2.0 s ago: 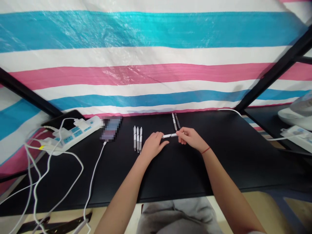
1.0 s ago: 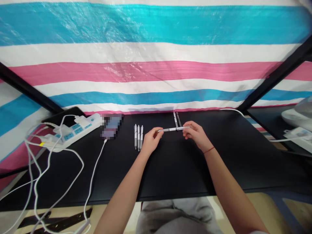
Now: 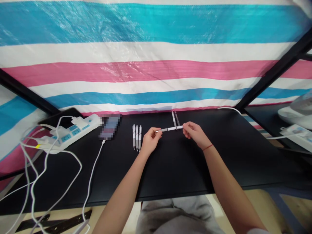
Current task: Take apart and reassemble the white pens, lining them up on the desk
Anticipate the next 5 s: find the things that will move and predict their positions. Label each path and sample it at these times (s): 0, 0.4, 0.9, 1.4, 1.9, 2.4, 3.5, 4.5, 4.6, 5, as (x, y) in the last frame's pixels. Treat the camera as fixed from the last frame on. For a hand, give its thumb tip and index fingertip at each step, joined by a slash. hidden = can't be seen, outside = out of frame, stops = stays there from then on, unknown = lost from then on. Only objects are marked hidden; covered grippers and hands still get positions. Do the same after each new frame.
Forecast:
white pen with grey grip: (171, 129) (170, 129) (171, 129) (173, 126) (177, 122) (175, 123) (174, 127) stops
right hand: (183, 125)/(184, 129) (182, 126)/(183, 127) (183, 125)/(183, 125) (186, 124)/(186, 124) (193, 121)/(195, 118) (192, 121)/(193, 119) (187, 124)/(187, 122) (186, 123)/(185, 124) (186, 123)/(186, 126) (186, 123)/(185, 123)

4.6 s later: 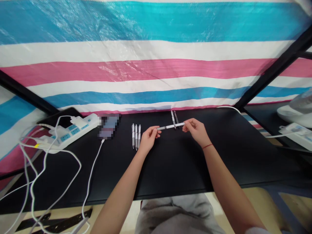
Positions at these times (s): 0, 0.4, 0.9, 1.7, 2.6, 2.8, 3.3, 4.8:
white pen with grey grip: (172, 126) (172, 126) (172, 126) (171, 126) (171, 126) (171, 127) (171, 128) (175, 134)
left hand: (158, 128)/(159, 127) (157, 128)/(159, 127) (157, 128)/(159, 127) (157, 128)/(159, 127) (157, 128)/(159, 127) (157, 128)/(159, 127) (158, 128)/(159, 129) (177, 143)/(174, 142)
right hand: (185, 122)/(185, 125) (185, 122)/(184, 122) (185, 123)/(185, 123) (185, 123)/(184, 124) (185, 125)/(184, 124) (181, 129)/(180, 125) (180, 129)/(179, 127) (175, 133)/(177, 120)

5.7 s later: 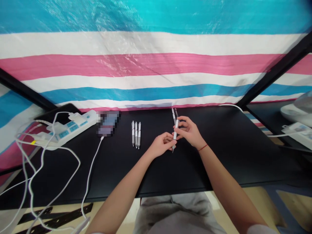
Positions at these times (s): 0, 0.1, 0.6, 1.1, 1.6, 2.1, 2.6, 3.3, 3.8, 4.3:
white pen with grey grip: (175, 134) (175, 133) (174, 134) (175, 134) (175, 134) (175, 134) (174, 133) (161, 123) (181, 118) (180, 117)
left hand: (178, 141)/(174, 140) (178, 141)/(174, 140) (178, 141)/(174, 140) (178, 141)/(174, 140) (178, 141)/(174, 140) (178, 141)/(174, 140) (177, 140)/(174, 139) (167, 131)/(164, 130) (168, 135)/(169, 132) (165, 133)/(166, 132)
right hand: (176, 129)/(177, 119) (176, 129)/(177, 119) (176, 129)/(177, 119) (176, 129)/(177, 119) (176, 128)/(177, 118) (175, 128)/(177, 119) (176, 128)/(177, 118) (168, 135)/(168, 137) (184, 123)/(184, 126) (182, 121)/(182, 121)

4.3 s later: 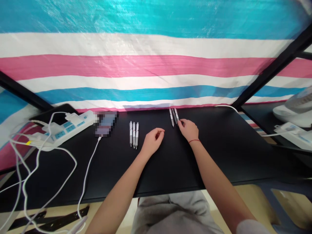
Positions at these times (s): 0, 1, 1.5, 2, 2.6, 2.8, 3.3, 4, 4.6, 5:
white pen with grey grip: (137, 135) (161, 134) (163, 133) (167, 127) (167, 127) (168, 126) (168, 126) (168, 127) (170, 125) (171, 121)
left hand: (163, 133)/(164, 132) (161, 135)/(160, 134) (159, 137)/(157, 138) (161, 132)/(158, 128) (156, 128)/(158, 126) (157, 128)/(158, 126) (156, 128)/(158, 126) (157, 128)/(158, 126) (155, 127)/(157, 126) (152, 125)/(153, 124)
right hand: (179, 121)/(179, 121) (167, 131)/(167, 130) (171, 129)/(170, 132) (174, 126)/(173, 124) (177, 122)/(178, 127) (179, 122)/(179, 122) (179, 121)/(180, 128) (179, 123)/(180, 128) (179, 125)/(180, 123) (189, 118)/(191, 116)

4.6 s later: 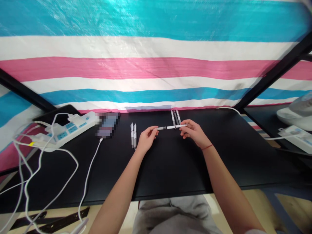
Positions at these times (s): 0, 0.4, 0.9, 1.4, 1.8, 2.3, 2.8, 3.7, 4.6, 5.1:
white pen with grey grip: (172, 127) (173, 123) (175, 120) (174, 121) (173, 124) (171, 126) (170, 125) (170, 125) stops
right hand: (181, 127)/(182, 125) (192, 120)/(194, 118) (194, 118)/(193, 117) (194, 119)/(195, 118) (189, 121)/(189, 120) (185, 123)/(185, 122) (185, 123)/(184, 122) (184, 123)/(183, 123) (190, 123)/(191, 119) unknown

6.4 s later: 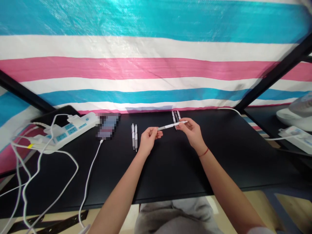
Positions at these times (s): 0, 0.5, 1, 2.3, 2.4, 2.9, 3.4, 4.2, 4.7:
white pen with grey grip: (173, 125) (182, 131) (181, 133) (176, 136) (176, 137) (176, 137) (176, 137) (176, 136) (164, 128)
left hand: (158, 128)/(159, 130) (173, 173)/(184, 164) unknown
right hand: (179, 124)/(179, 122) (186, 119)/(193, 118) (184, 121)/(189, 120) (176, 129)/(176, 121) (177, 129)/(176, 121) (176, 129)/(176, 121) (176, 128)/(176, 121) (177, 128)/(177, 120) (174, 132)/(173, 125)

